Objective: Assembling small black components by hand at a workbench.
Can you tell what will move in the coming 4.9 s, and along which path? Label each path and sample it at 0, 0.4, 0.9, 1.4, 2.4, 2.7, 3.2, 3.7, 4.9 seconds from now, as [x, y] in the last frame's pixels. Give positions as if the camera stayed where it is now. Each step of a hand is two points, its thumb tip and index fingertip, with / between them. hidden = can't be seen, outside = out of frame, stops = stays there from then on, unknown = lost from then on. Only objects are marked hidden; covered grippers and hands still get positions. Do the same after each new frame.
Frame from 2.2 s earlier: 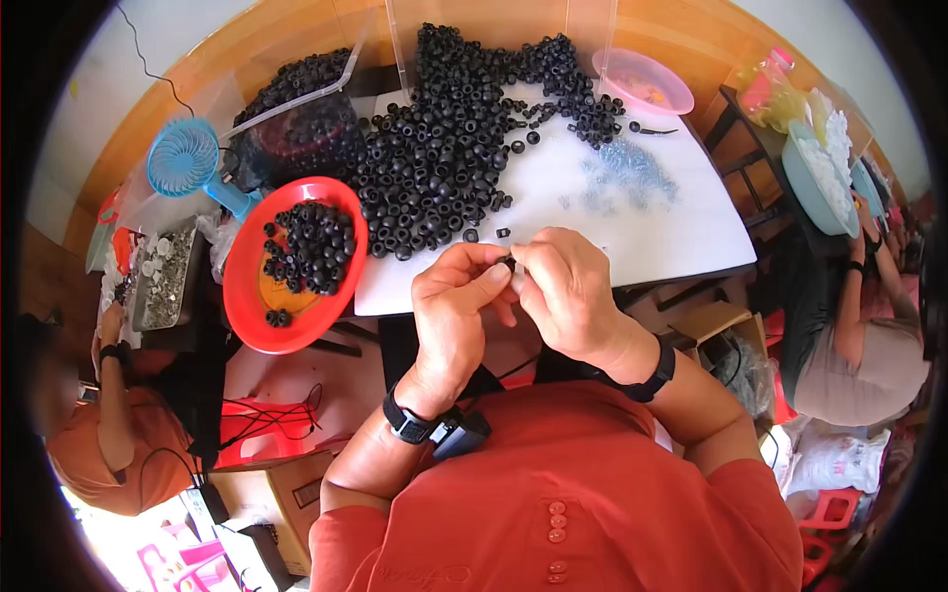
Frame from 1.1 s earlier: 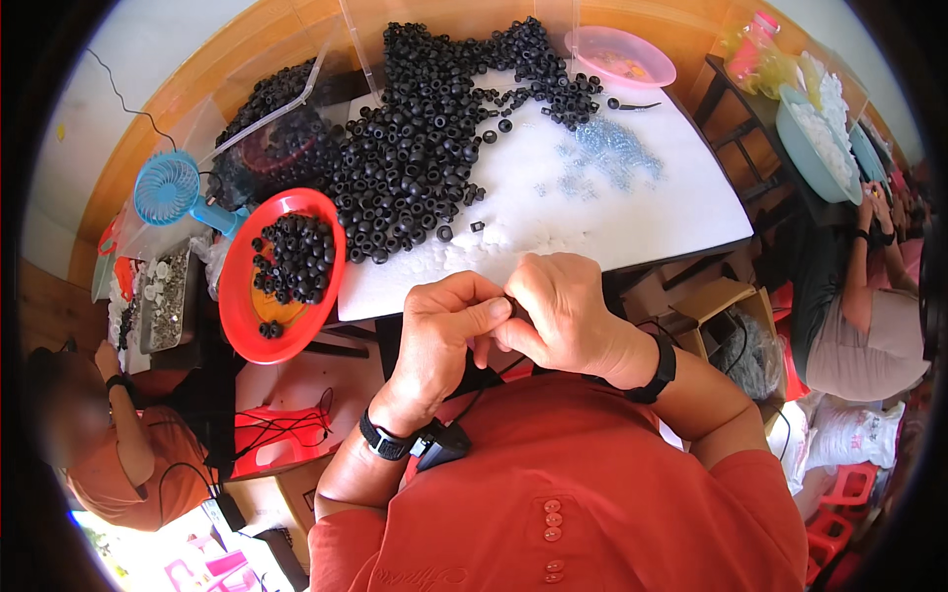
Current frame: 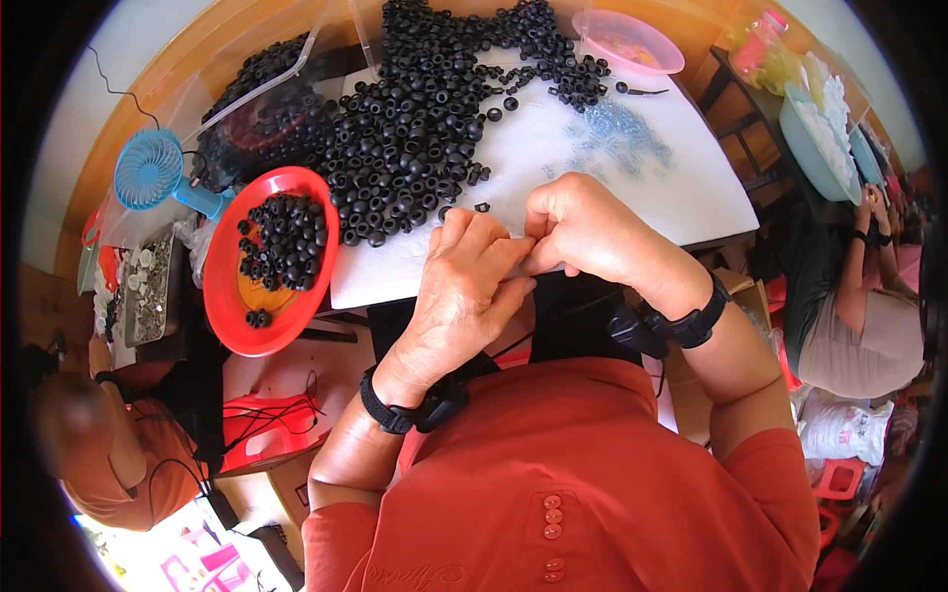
tiny wire ring: hidden hidden hidden hidden hidden [586, 200] [559, 187] [569, 174] [578, 168]
left hand: [525, 280]/[530, 253] [526, 258]/[524, 247] [519, 255]/[520, 249] [525, 266]/[519, 257] [533, 177]/[530, 168] [538, 180]/[541, 177] [549, 189]/[554, 187] [556, 175]/[561, 186] [555, 172]/[552, 152]
right hand: [537, 264]/[541, 250] [550, 240]/[546, 239] [539, 240]/[545, 238] [538, 247]/[545, 247] [584, 210]/[588, 202] [589, 207]/[601, 198] [570, 186]/[569, 190] [575, 183]/[580, 172] [584, 180]/[592, 160]

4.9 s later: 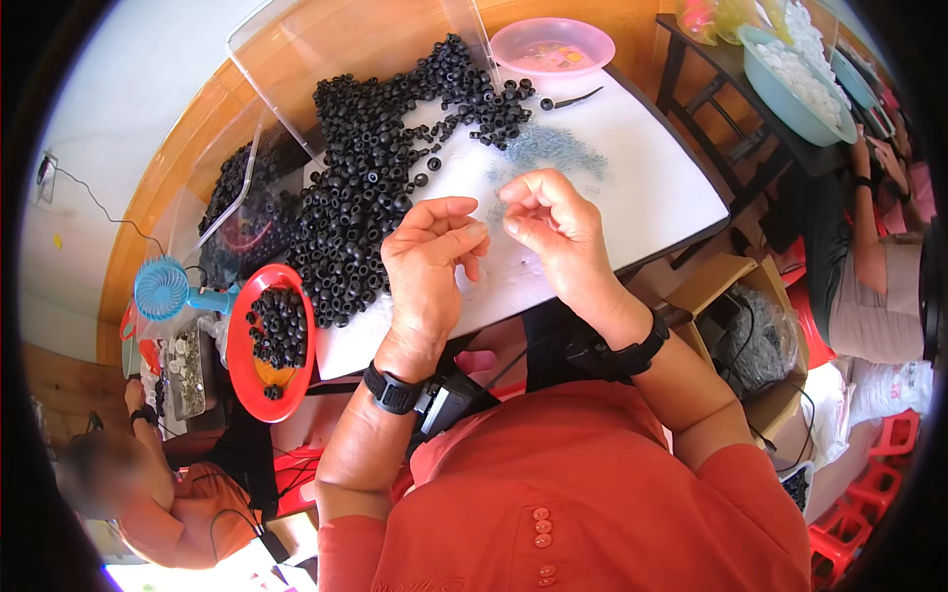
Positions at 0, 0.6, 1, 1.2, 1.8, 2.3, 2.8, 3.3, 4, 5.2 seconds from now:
round black plastic shell: hidden hidden hidden [386, 290] [414, 308] [440, 325] [411, 327] [382, 312] [399, 303] [412, 309]
tiny wire ring: [498, 215] [492, 229] [470, 285] [470, 287] [471, 294] [450, 312] hidden hidden hidden hidden
left hand: [476, 225]/[471, 206] [485, 242]/[479, 214] [453, 285]/[445, 255] [431, 327]/[426, 301] [386, 292]/[388, 275] [444, 330]/[445, 313] [413, 323]/[418, 311] [382, 311]/[390, 289] [395, 302]/[410, 283] [414, 306]/[422, 293]
right hand: [509, 223]/[509, 202] [501, 228]/[497, 218] [477, 291]/[477, 283] [455, 330]/[460, 328] [483, 286]/[486, 282] [461, 309]/[468, 306] [437, 329]/[428, 315] [448, 270]/[441, 266] [447, 264]/[441, 257] [415, 291]/[417, 284]

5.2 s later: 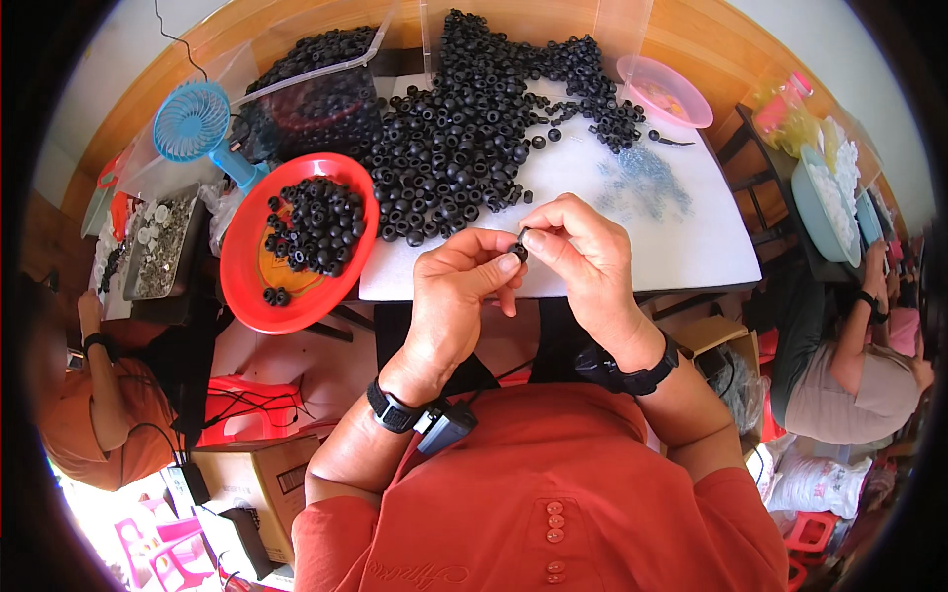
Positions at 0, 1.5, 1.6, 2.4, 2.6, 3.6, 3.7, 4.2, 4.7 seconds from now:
round black plastic shell: [517, 253] [514, 248] [515, 248] [518, 247] [516, 250] [518, 258] [518, 256] [517, 261] [529, 270]
right hand: [528, 236]/[534, 231] [527, 246]/[536, 244] [527, 244]/[536, 243] [536, 236]/[546, 236] [530, 236]/[540, 238] [533, 262]/[534, 252] [530, 268]/[536, 256] [528, 258]/[535, 258] [516, 273]/[531, 261]

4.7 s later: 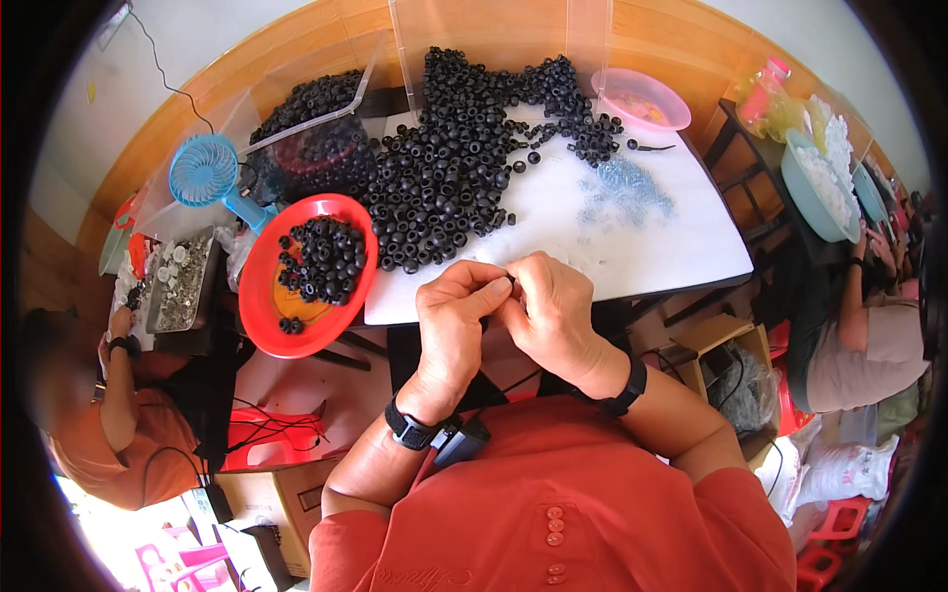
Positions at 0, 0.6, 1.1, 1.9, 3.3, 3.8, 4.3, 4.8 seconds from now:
round black plastic shell: [514, 286] [516, 288] [530, 305] hidden hidden hidden hidden hidden
left hand: [503, 278]/[506, 270] [511, 284]/[515, 290] [512, 306]/[511, 306] [537, 305]/[547, 286] [548, 285]/[545, 282] [540, 281]/[547, 270] [536, 288]/[539, 282] [533, 288]/[538, 286]
right hand: [505, 290]/[517, 278] [507, 296]/[527, 281] [525, 313]/[542, 294] [554, 295]/[553, 284] [564, 270]/[565, 272] [562, 272]/[565, 272] [554, 278]/[555, 278] [551, 280]/[554, 276]

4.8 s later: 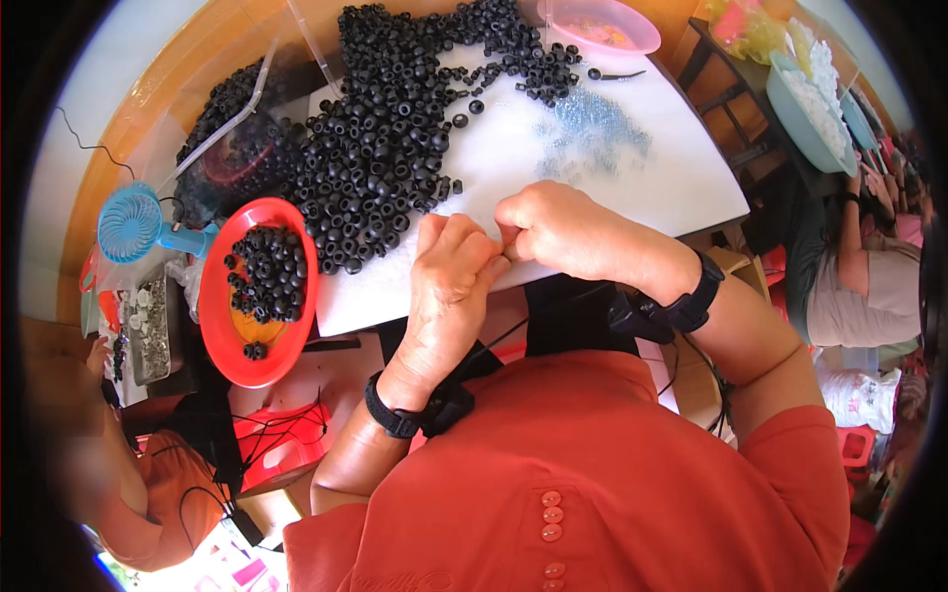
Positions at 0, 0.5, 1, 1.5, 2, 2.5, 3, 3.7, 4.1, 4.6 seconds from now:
left hand: [496, 260]/[500, 259] [491, 260]/[492, 254] [424, 258]/[411, 251] [341, 262]/[323, 225] unknown
right hand: [516, 247]/[519, 241] [517, 242]/[523, 245] [575, 198]/[571, 202] [544, 211]/[544, 204] [565, 184]/[556, 174] [570, 216]/[566, 206] [563, 203]/[565, 198] [559, 206]/[557, 196] [563, 212]/[563, 205] [564, 217]/[565, 209]

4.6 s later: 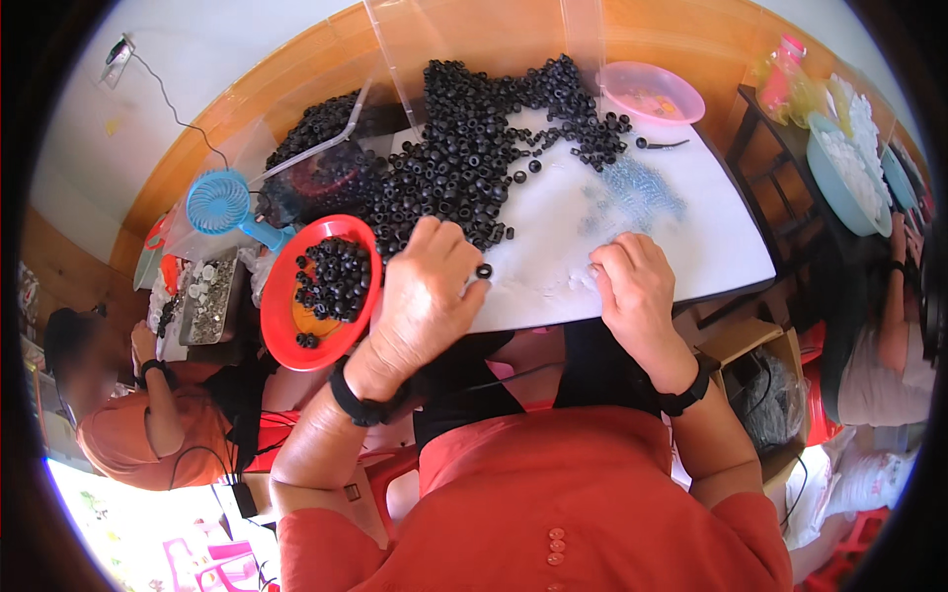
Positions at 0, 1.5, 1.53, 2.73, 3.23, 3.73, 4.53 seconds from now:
round black plastic shell: hidden [523, 296] [519, 296] [493, 302] [499, 300] [516, 275] [521, 275]
small black cylindrical insert: hidden hidden hidden [534, 238] hidden hidden [522, 263]
left hand: [472, 282]/[473, 270] [523, 299]/[531, 286] [518, 300]/[526, 288] [479, 302]/[493, 291] [489, 302]/[501, 287] [507, 278]/[522, 267] [515, 280]/[521, 267]
right hand: [601, 272]/[601, 263] [532, 321]/[534, 295] [528, 326]/[528, 297] [542, 242]/[540, 235] [555, 257]/[555, 254] [553, 255]/[548, 252] [526, 263]/[531, 260]

